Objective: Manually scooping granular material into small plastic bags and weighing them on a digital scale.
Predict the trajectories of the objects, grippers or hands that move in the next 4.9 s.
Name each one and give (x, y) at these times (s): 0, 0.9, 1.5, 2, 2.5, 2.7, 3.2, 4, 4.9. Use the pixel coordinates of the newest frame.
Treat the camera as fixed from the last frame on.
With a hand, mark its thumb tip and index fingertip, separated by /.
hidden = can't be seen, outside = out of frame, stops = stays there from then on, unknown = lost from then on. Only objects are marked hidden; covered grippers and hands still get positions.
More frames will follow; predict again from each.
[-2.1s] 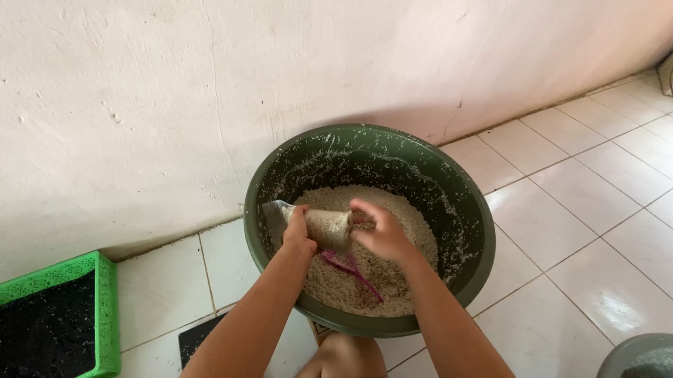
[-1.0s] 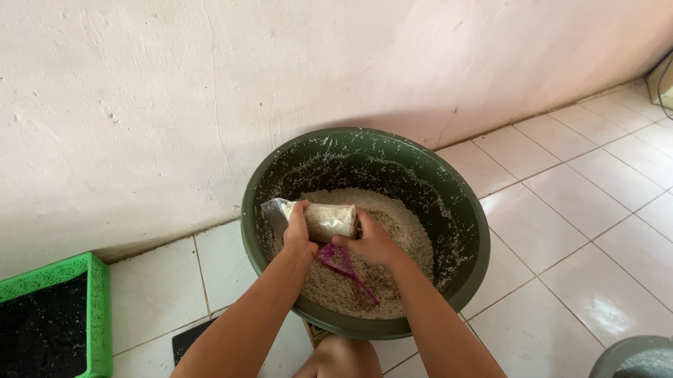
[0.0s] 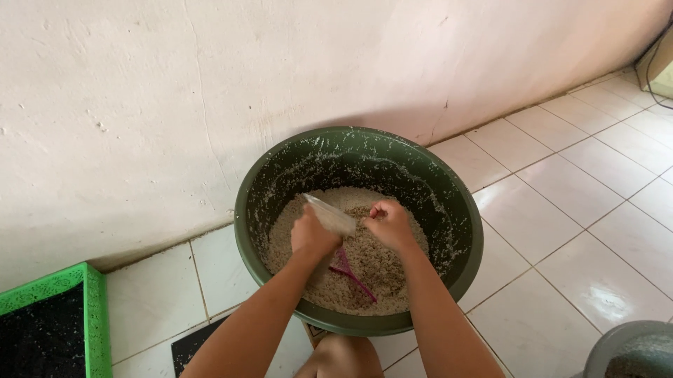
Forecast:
filled zip bag of grains: (324, 229) (323, 244) (324, 244) (322, 246) (321, 244) (321, 242) (319, 241) (321, 241) (325, 220)
left hand: (342, 239)/(310, 212) (343, 260)/(332, 215) (340, 252)/(334, 217) (339, 254)/(335, 218) (337, 251)/(329, 215) (336, 250)/(325, 210) (333, 248)/(321, 210) (337, 249)/(325, 210) (340, 251)/(327, 183)
right hand: (368, 222)/(368, 218) (350, 256)/(367, 215) (352, 248)/(367, 218) (364, 250)/(370, 241) (360, 237)/(365, 233) (359, 257)/(349, 203) (355, 250)/(363, 201) (365, 262)/(368, 211) (319, 269)/(327, 211)

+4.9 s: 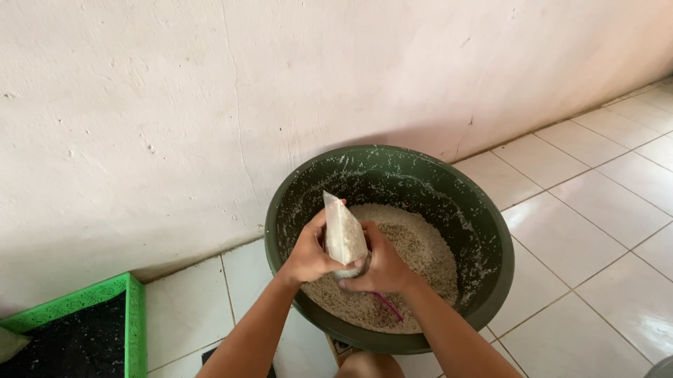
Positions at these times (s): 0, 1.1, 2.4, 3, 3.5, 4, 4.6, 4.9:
filled zip bag of grains: (345, 238) (345, 236) (346, 237) (343, 239) (340, 243) (339, 251) stops
left hand: (359, 270)/(348, 202) (305, 236)/(311, 226) (331, 272)/(327, 251) (320, 260)/(317, 253) (305, 238)/(318, 228) (320, 242)/(322, 206) (309, 229)/(317, 221) (306, 228)/(315, 220)
right hand: (338, 287)/(347, 230) (358, 258)/(358, 214) (351, 255)/(359, 215) (358, 256)/(354, 216) (356, 259)/(350, 217) (356, 265)/(345, 223) (356, 270)/(339, 228) (355, 271)/(339, 229)

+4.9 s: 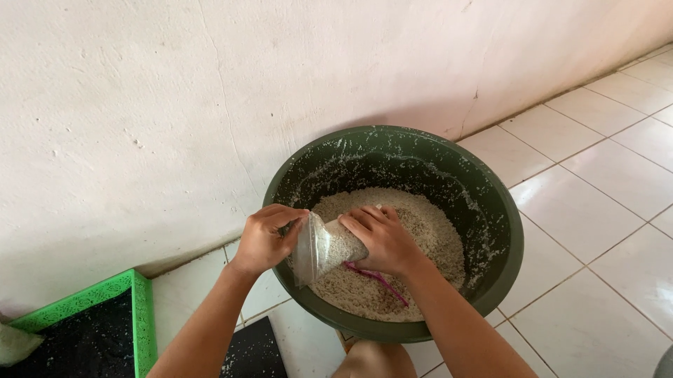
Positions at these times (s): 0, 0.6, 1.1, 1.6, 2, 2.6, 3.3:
filled zip bag of grains: (333, 245) (336, 246) (361, 206) (373, 207) (350, 209) (348, 219) (351, 229)
left hand: (299, 220)/(308, 210) (301, 218)/(303, 211) (311, 213)/(305, 215) (377, 257)/(347, 228) (384, 244)/(345, 224) (343, 261)/(316, 201) (334, 265)/(321, 207)
right hand: (356, 259)/(337, 217) (358, 260)/(340, 219) (377, 237)/(379, 190) (357, 226)/(387, 207) (366, 219)/(367, 213) (392, 227)/(396, 230) (398, 241)/(397, 221)

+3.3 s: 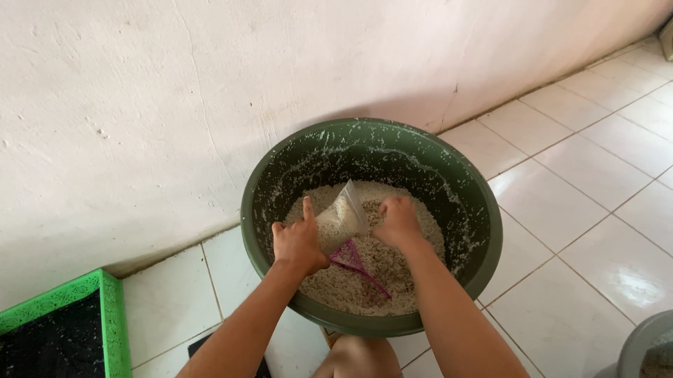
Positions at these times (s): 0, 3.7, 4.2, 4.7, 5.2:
filled zip bag of grains: (336, 222) outside outside outside outside
left hand: (319, 258)/(306, 200) outside outside outside (287, 209)/(344, 218)

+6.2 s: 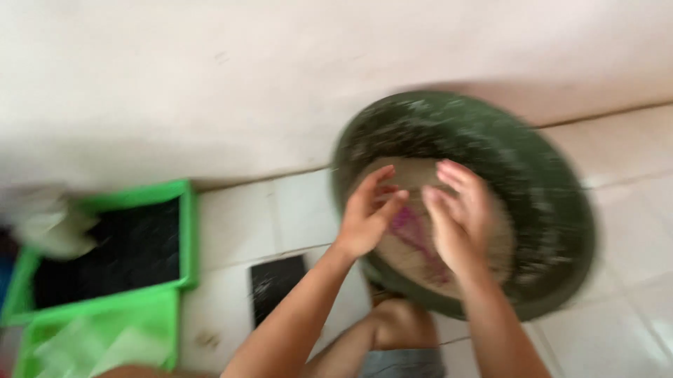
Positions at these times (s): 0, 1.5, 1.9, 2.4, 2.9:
stack of clear plastic bags: (131, 351) outside outside outside outside
left hand: (404, 197)/(391, 167) outside outside outside outside
right hand: (426, 193)/(445, 168) (326, 303)/(326, 302) (330, 299)/(329, 298) (331, 299)/(330, 297) (335, 296)/(334, 294)

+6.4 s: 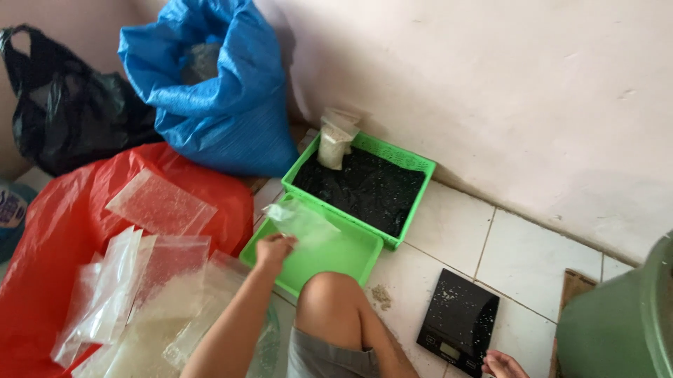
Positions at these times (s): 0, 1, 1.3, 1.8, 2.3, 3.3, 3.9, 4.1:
empty clear zip bag: (301, 223) (487, 324) (481, 329) (460, 314) (482, 328) outside outside outside
purple plastic scoop: hidden (672, 377) (672, 377) (672, 377) (672, 377) (672, 377) (629, 371) outside
left hand: (291, 239)/(286, 237) (448, 326)/(444, 296) (449, 361)/(450, 310) (459, 344)/(444, 294) (452, 337)/(455, 276) outside outside outside
right hand: (490, 361)/(487, 358) (504, 339)/(503, 332) (485, 348)/(491, 324) (462, 373)/(454, 328) outside/(493, 317) outside outside outside

